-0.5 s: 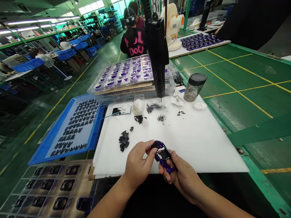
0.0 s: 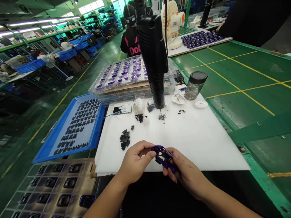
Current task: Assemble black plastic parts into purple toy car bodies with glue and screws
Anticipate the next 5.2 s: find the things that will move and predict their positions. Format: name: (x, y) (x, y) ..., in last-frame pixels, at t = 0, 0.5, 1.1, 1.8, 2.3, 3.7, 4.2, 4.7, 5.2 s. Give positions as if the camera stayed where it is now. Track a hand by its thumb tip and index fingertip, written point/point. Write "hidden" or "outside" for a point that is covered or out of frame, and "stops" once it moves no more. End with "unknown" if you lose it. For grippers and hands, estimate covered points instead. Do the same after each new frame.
purple toy car body: (164, 158) (164, 158) (164, 163) (164, 162) (163, 162) (171, 176) (168, 177) (172, 180) (189, 189)
left hand: (155, 152)/(157, 148) (153, 154)/(154, 143) (153, 147)/(152, 157) (152, 146)/(150, 156) (151, 145)/(152, 154) (156, 174)/(161, 171) (160, 183)/(162, 173) (167, 182)/(167, 172) (187, 190)/(186, 185)
right hand: (172, 150)/(161, 154) (171, 151)/(161, 154) (171, 151)/(161, 163) (169, 149)/(164, 171) (168, 149)/(166, 173) (177, 185)/(164, 158) (180, 194)/(163, 161) (185, 191)/(164, 165) (204, 198)/(173, 170)

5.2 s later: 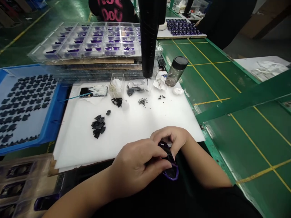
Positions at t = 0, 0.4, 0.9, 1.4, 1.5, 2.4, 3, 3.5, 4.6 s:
purple toy car body: (168, 161) (187, 164) (198, 166) (201, 163) (200, 163) (167, 144) (158, 143) (156, 142) (153, 140)
left hand: (167, 162)/(167, 158) (186, 174)/(190, 167) (208, 194)/(209, 172) (214, 189)/(221, 167) (212, 188)/(218, 166) (152, 154)/(168, 147) (136, 151)/(146, 148) (133, 151)/(141, 149) (140, 151)/(142, 152)
right hand: (178, 166)/(154, 148) (189, 162)/(168, 149) (197, 162)/(176, 150) (198, 158)/(176, 145) (199, 158)/(176, 144) (179, 154)/(158, 131) (164, 155)/(153, 129) (159, 155)/(151, 129) (157, 150)/(151, 128)

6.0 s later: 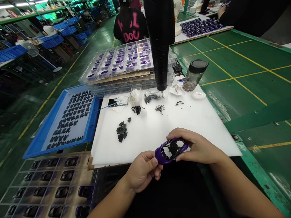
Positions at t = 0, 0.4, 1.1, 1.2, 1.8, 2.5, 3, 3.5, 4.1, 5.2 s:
purple toy car body: (171, 150) (172, 150) (171, 148) (171, 148) (171, 149) (166, 148) (158, 146) (151, 143) (152, 145) (150, 147)
left hand: (158, 158)/(160, 162) (158, 158)/(160, 164) (156, 155)/(159, 155) (156, 154)/(158, 154) (158, 153)/(159, 158) (146, 149)/(149, 160) (133, 146)/(139, 157) (131, 144)/(136, 140) (137, 139)/(138, 144) (139, 135)/(141, 135)
right hand: (175, 161)/(168, 139) (176, 162)/(168, 139) (174, 156)/(167, 137) (174, 155)/(167, 138) (174, 158)/(168, 138) (165, 157)/(160, 137) (157, 154)/(154, 135) (153, 136)/(145, 148) (147, 142)/(151, 148) (146, 141)/(141, 151)

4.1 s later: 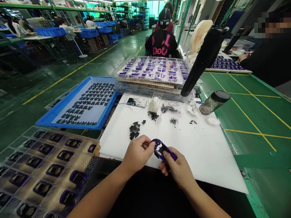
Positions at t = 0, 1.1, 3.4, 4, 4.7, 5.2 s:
purple toy car body: (163, 153) (162, 155) hidden (88, 162) stops
purple toy car body: (92, 148) (92, 148) hidden (164, 151) (173, 150) (178, 149)
left hand: (154, 142)/(153, 147) (159, 140)/(158, 140) (96, 142)/(93, 141) (160, 156)/(162, 143) (92, 106)/(88, 105) unknown
right hand: (162, 149)/(162, 155) (163, 147)/(154, 155) (138, 152)/(135, 146) (164, 144)/(156, 143) unknown

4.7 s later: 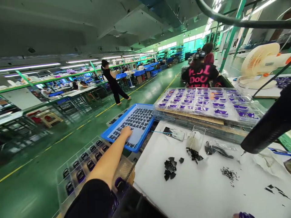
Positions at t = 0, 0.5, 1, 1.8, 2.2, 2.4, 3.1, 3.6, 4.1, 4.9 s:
black plastic part: hidden hidden hidden (207, 188) (207, 192) (207, 200) outside outside outside outside

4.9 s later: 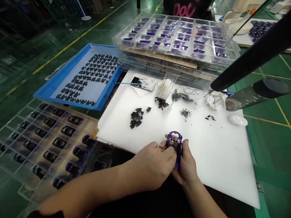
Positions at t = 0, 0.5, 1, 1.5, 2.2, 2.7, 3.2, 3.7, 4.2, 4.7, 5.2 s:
purple toy car body: (174, 148) (170, 163) (169, 165) (169, 167) (167, 170) (167, 170) (165, 171) stops
black plastic part: (173, 147) (170, 161) (169, 163) (169, 165) (167, 166) (167, 168) (165, 168) stops
left hand: (169, 165)/(174, 159) (160, 166)/(167, 143) (161, 175)/(169, 149) (162, 178)/(172, 153) (159, 180)/(171, 156) (157, 183)/(170, 156) (157, 183)/(171, 157) (156, 188)/(171, 160) (156, 189)/(170, 160) (153, 185)/(166, 156) (155, 188)/(168, 158)
right hand: (184, 137)/(166, 136) (176, 149)/(162, 153) (170, 163)/(163, 159) (170, 164)/(165, 164) (167, 170)/(163, 171) (167, 169)/(163, 172) (164, 167)/(163, 173) (163, 170)/(163, 174) (164, 165)/(164, 175) (167, 174)/(163, 174) (167, 172)/(166, 178)

